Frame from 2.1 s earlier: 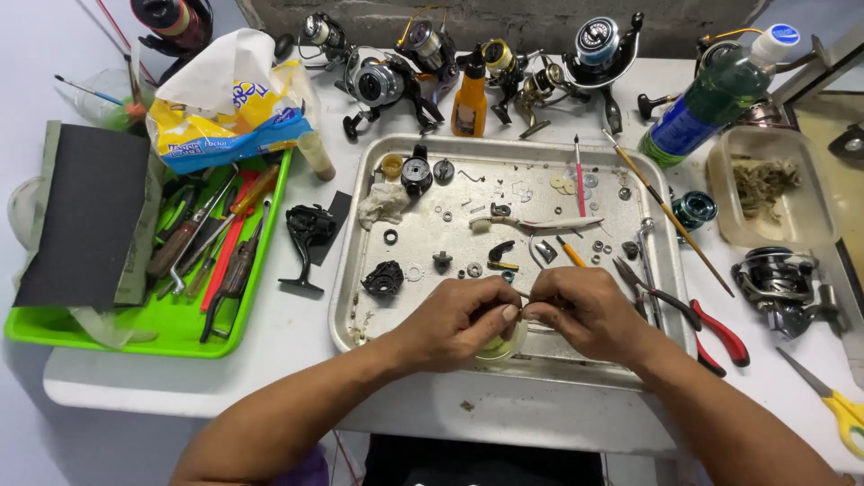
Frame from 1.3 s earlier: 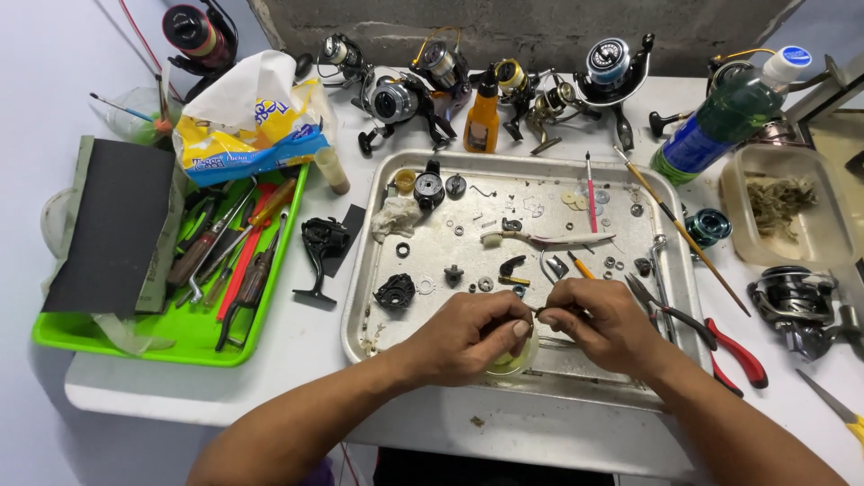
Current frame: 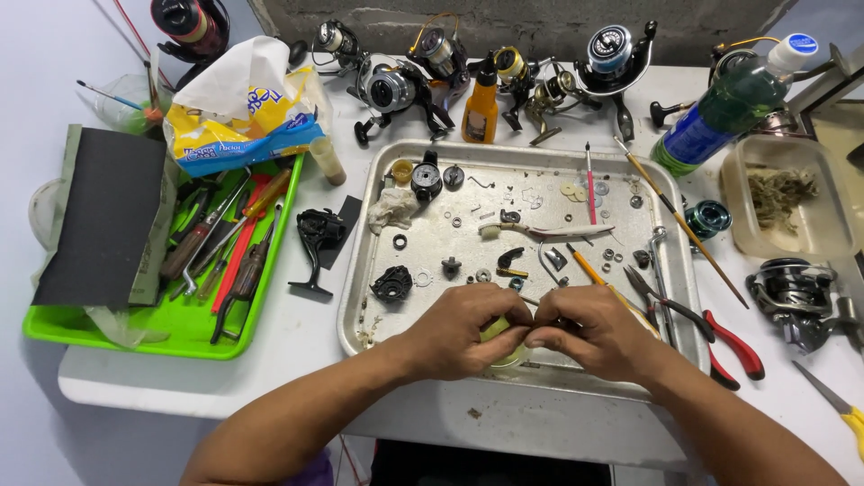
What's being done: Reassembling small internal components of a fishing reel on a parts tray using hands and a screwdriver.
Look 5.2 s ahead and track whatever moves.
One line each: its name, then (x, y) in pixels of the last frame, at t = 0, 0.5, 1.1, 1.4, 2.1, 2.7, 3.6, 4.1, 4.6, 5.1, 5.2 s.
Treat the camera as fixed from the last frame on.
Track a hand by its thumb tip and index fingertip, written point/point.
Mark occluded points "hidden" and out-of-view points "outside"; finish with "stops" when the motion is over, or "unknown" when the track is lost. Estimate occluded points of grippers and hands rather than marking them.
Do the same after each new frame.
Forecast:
right hand: (524, 333)/(535, 333) (539, 325)/(543, 329) (543, 311)/(547, 319) (532, 326)/(533, 330) (534, 329)/(532, 332) (532, 329)/(535, 332) (529, 332)/(535, 334) (543, 319)/(545, 321) (531, 334)/(533, 332) (539, 330)/(540, 330) (529, 334)/(532, 331)

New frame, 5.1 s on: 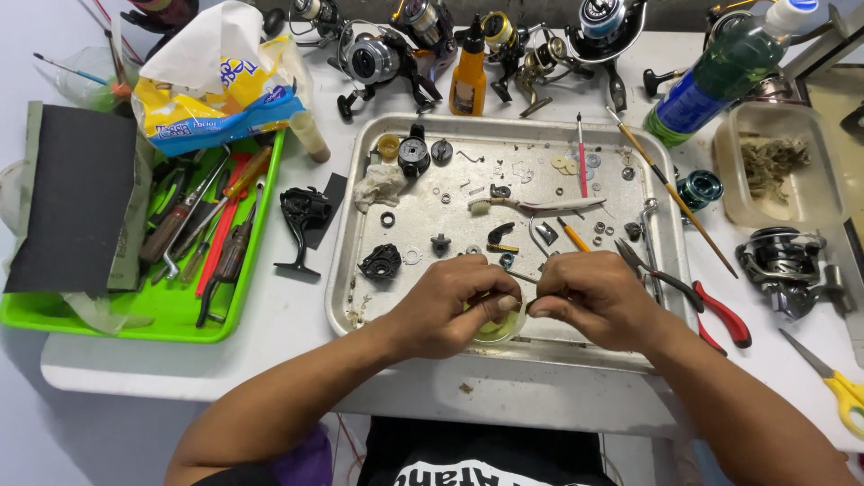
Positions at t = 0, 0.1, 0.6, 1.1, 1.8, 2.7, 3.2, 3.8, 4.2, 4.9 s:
small folded piece of sandpaper: hidden hidden (532, 291) (526, 292) (521, 292) (524, 286) (530, 285) (535, 274) (530, 294) (527, 305)
left hand: (510, 294)/(520, 301) (513, 299)/(521, 307) (512, 297)/(516, 307) (511, 300)/(518, 296) (508, 295)/(516, 290) (506, 293)/(514, 287) (508, 294)/(514, 287) (506, 294)/(513, 287) (509, 291)/(513, 285) (508, 298)/(515, 300)
right hand: (526, 303)/(528, 303) (517, 308)/(520, 306) (532, 289)/(534, 293) (525, 289)/(528, 292) (519, 291)/(519, 294) (524, 285)/(529, 295) (529, 284)/(537, 296) (537, 272)/(541, 285) (527, 290)/(528, 299) (524, 301)/(520, 303)

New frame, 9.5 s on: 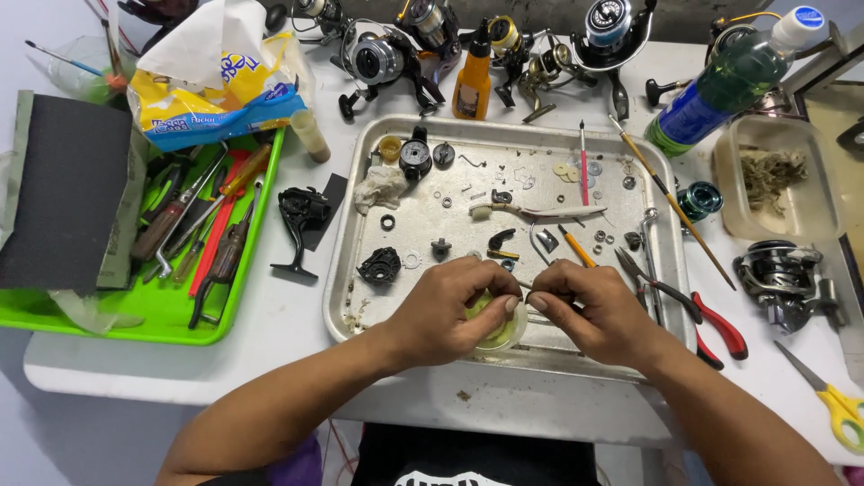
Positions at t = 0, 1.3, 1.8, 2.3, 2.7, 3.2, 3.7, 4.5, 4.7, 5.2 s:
small folded piece of sandpaper: (531, 296) (537, 292) (537, 317) (537, 304) (528, 298) (524, 306) (524, 313) (530, 318) (537, 302) (532, 307)
left hand: (514, 302)/(517, 294) (515, 313)/(518, 313) (524, 320)/(526, 320) (512, 301)/(510, 299) (513, 306)/(517, 301) (513, 305)/(515, 303) (515, 309)/(517, 307) stops
right hand: (535, 294)/(529, 297) (547, 297)/(536, 276) (552, 306)/(545, 305) (536, 307)/(534, 298) (529, 306)/(528, 298) (525, 310)/(526, 298) (522, 314)/(526, 302) (528, 319)/(538, 312) (538, 302)/(547, 296) (534, 307)/(543, 300)

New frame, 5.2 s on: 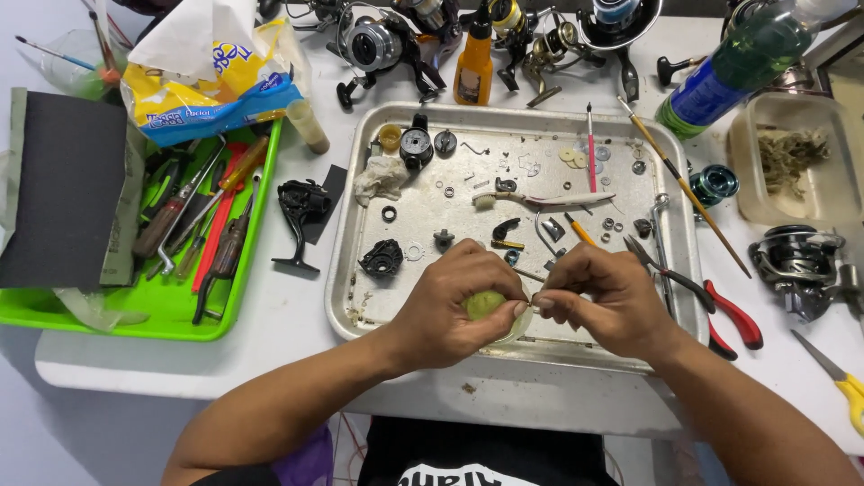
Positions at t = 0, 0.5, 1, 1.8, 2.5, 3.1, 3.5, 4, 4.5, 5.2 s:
right hand: (538, 299)/(547, 292) (534, 315)/(539, 307) (528, 321)/(536, 314) (528, 317)/(535, 314) (531, 317)/(536, 316) (545, 304)/(548, 308) (534, 314)/(540, 317) stops

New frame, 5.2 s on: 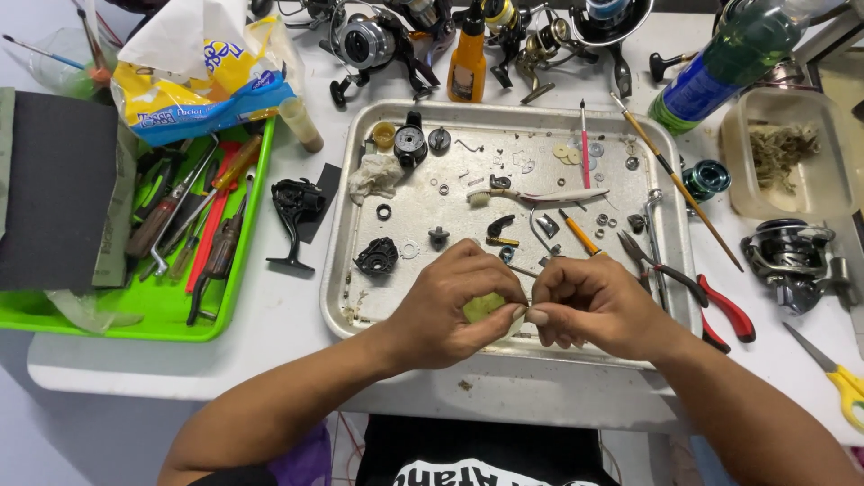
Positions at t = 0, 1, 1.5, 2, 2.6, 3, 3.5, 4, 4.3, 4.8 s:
small folded piece of sandpaper: (531, 313) (528, 310) (528, 310) (533, 311) (534, 315) (526, 305) (537, 283) (533, 319) (540, 310) (531, 312)
right hand: (529, 315)/(536, 318) (527, 316)/(531, 314) (528, 316)/(531, 316) (531, 315)/(535, 317) (535, 317)/(540, 316) (526, 307)/(533, 307) (541, 285)/(544, 290) (532, 320)/(543, 319) (542, 313)/(549, 313) (527, 311)/(535, 309)

